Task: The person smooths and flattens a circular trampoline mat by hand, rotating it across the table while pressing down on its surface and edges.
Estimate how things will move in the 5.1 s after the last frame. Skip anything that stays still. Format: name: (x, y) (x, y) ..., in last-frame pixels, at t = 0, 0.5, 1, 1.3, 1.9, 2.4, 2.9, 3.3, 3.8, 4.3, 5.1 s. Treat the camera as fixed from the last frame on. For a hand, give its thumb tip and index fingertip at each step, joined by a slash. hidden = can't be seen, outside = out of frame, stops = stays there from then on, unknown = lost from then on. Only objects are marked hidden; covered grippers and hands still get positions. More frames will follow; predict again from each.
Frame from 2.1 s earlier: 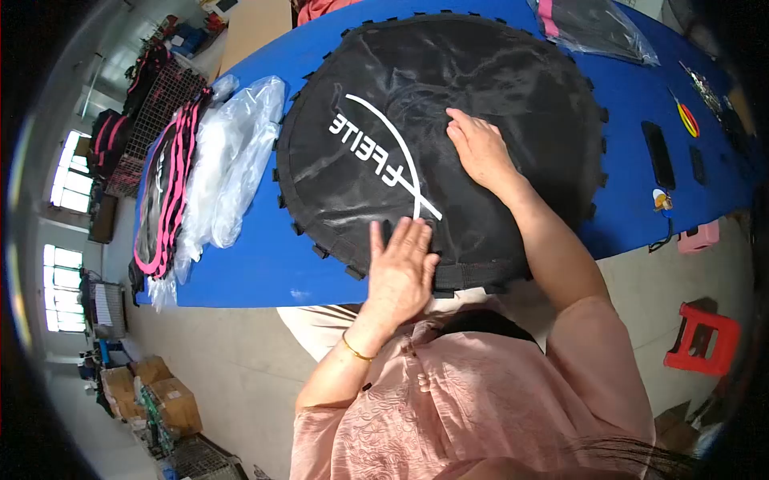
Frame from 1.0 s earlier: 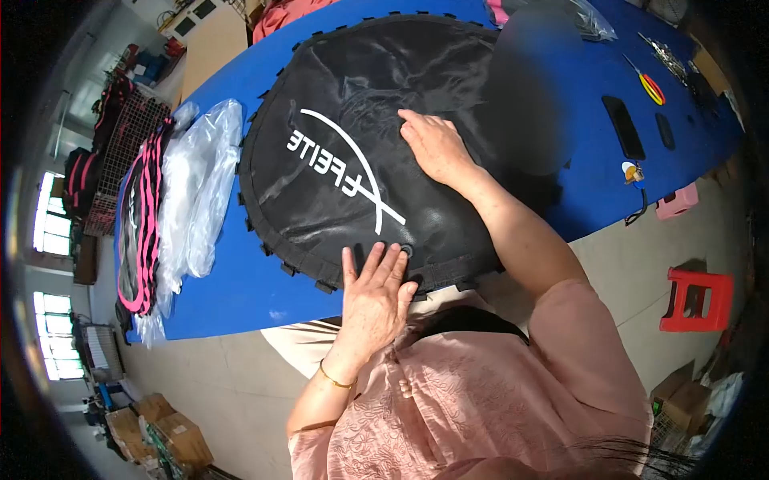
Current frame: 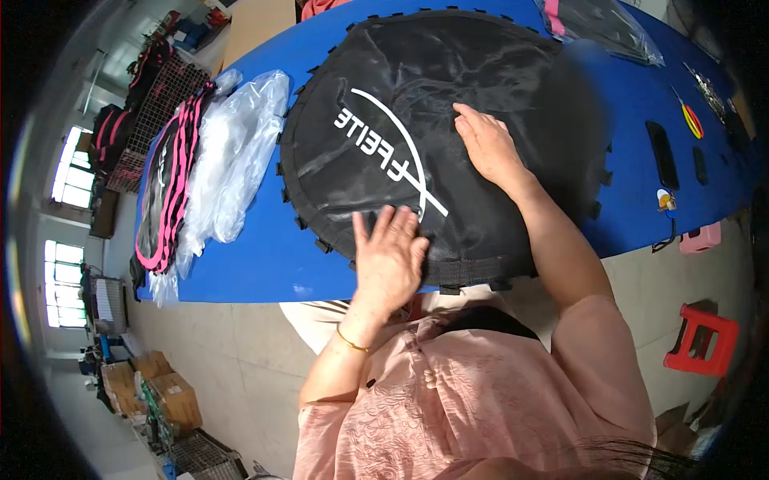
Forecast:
small black double-loop ring: (416, 216) (398, 214) (380, 210) (338, 206) (337, 203) (377, 218) (427, 237) (477, 235) (447, 205) (430, 205) hidden
left hand: (424, 240)/(410, 215) (407, 235)/(393, 214) (396, 232)/(377, 212) (352, 218)/(335, 205) (350, 216)/(334, 204) (381, 232)/(361, 214) (441, 269)/(424, 242) (484, 268)/(471, 235) (458, 233)/(443, 208) (441, 232)/(427, 210) (367, 221)/(352, 205)

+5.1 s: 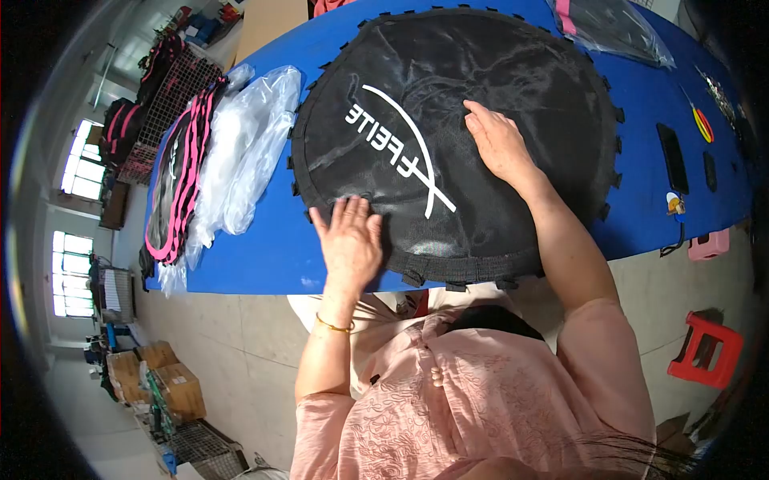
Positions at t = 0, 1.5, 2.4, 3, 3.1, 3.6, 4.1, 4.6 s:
small black double-loop ring: hidden (383, 205) (469, 233) (453, 245) (432, 239) (469, 239) stops
left hand: (376, 216)/(361, 199) (396, 228)/(380, 207) (439, 261)/(462, 228) (427, 276)/(449, 244) (407, 271)/(428, 240) (443, 268)/(465, 238) (453, 274)/(472, 242) (452, 270)/(468, 240)

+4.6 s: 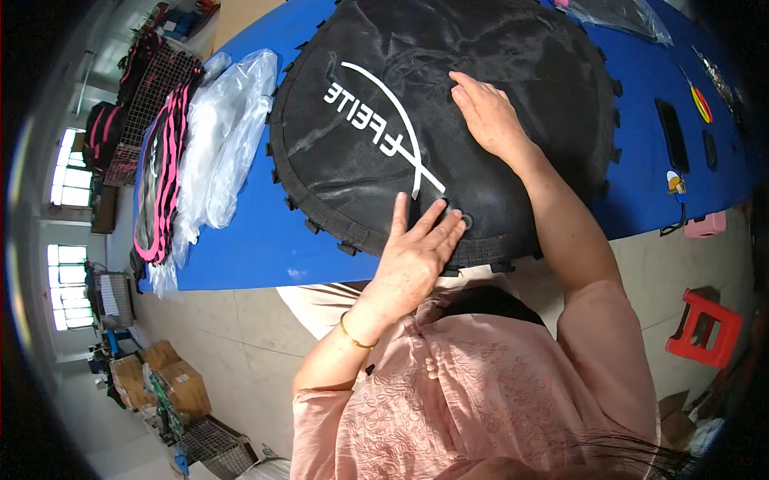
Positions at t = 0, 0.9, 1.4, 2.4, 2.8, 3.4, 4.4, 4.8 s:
round black trampoline mat with white logo: (445, 112) (450, 114) (449, 111) (451, 110) (465, 119) (465, 119) (467, 126) (460, 124)
small black double-loop ring: (465, 221) (365, 186) (340, 177) (358, 168) (429, 217) (322, 150) (402, 225) (439, 225)
left hand: (443, 255)/(460, 222) (344, 223)/(361, 186) (323, 220)/(338, 180) (340, 213)/(354, 169) (408, 256)/(421, 219) (315, 189)/(318, 151) (378, 262)/(396, 226) (411, 258)/(434, 225)
right hand: (456, 91)/(455, 74) (460, 95)/(459, 78) (515, 69)/(512, 56) (581, 109)/(583, 95) (599, 86)/(602, 77) (564, 88)/(573, 74) (568, 88)/(576, 76) unknown

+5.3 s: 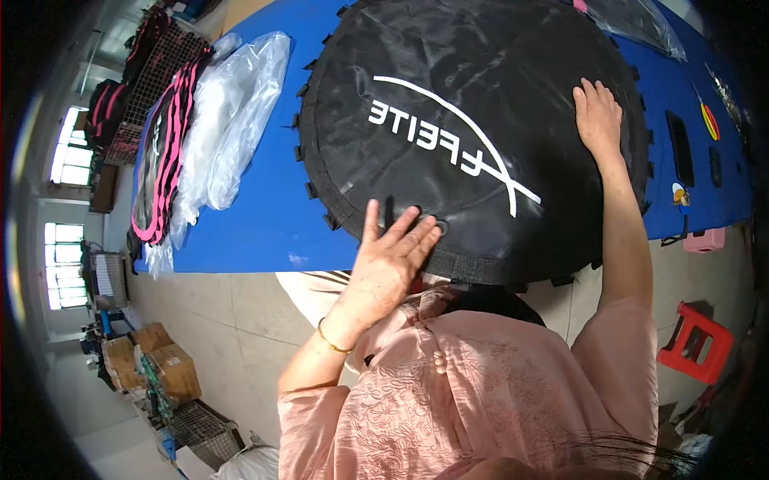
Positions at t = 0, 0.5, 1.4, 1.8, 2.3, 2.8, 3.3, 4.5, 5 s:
small black double-loop ring: (440, 227) (419, 223) (420, 176) (442, 224) (424, 222) (432, 222) (444, 218) (413, 220) (427, 222)
left hand: (417, 259)/(436, 228) (398, 254)/(414, 223) (391, 207)/(415, 176) (416, 254)/(436, 222) (401, 253)/(419, 224) (411, 253)/(427, 222) (421, 251)/(439, 219) (391, 253)/(406, 221) (404, 257)/(421, 224)

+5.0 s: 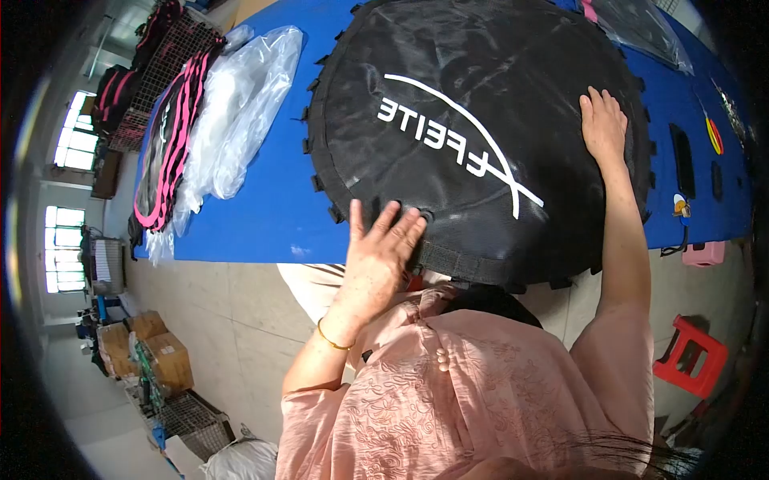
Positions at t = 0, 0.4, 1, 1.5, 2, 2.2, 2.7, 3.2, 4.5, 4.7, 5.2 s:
round black trampoline mat with white logo: (485, 124) (487, 124) (486, 122) (484, 123) (483, 122) (484, 122) (487, 120) (492, 120) (477, 119) (476, 122) (467, 114)
small black double-loop ring: (427, 217) (457, 233) (447, 224) (425, 223) (356, 171) (407, 201) hidden hidden (396, 195) (396, 195) (437, 108)
left hand: (402, 251)/(420, 218) (430, 267)/(449, 232) (430, 255)/(443, 227) (405, 257)/(421, 225) (338, 209)/(357, 170) (391, 235)/(405, 201) (508, 224)/(524, 196) (390, 140)/(405, 115) (349, 187)/(344, 160) (355, 194)/(350, 170) (363, 211)/(353, 186)

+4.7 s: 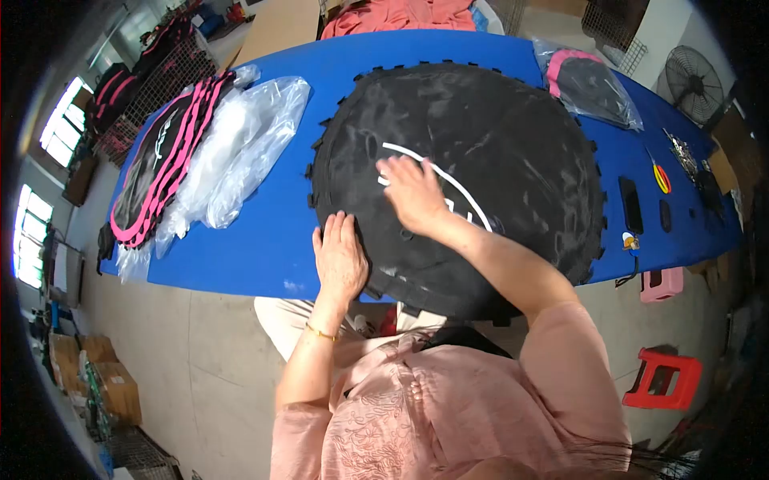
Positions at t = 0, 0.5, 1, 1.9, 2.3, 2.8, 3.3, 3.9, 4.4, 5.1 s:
round black trampoline mat with white logo: (459, 182) (451, 176) (447, 175) (452, 174) (449, 173) (443, 167) (443, 174) (437, 173) (436, 173) (453, 184)
small black double-loop ring: (406, 234) (432, 168) hidden hidden hidden hidden hidden hidden hidden hidden
left hand: (351, 237)/(349, 216) (359, 252)/(351, 230) (360, 254)/(352, 231) (358, 255)/(352, 231) (361, 257)/(352, 234) (361, 257)/(354, 233) (360, 255)/(353, 234) (352, 259)/(342, 237) (344, 261)/(342, 242) (341, 259)/(340, 242)
right hand: (389, 189)/(385, 164) (436, 132)/(442, 114) (408, 141)/(400, 119) (418, 117)/(409, 105) (543, 128)/(549, 117) (389, 98)/(389, 88) (311, 159)/(296, 142) (319, 156)/(301, 139) (321, 143)/(308, 126) (376, 186)/(361, 163)

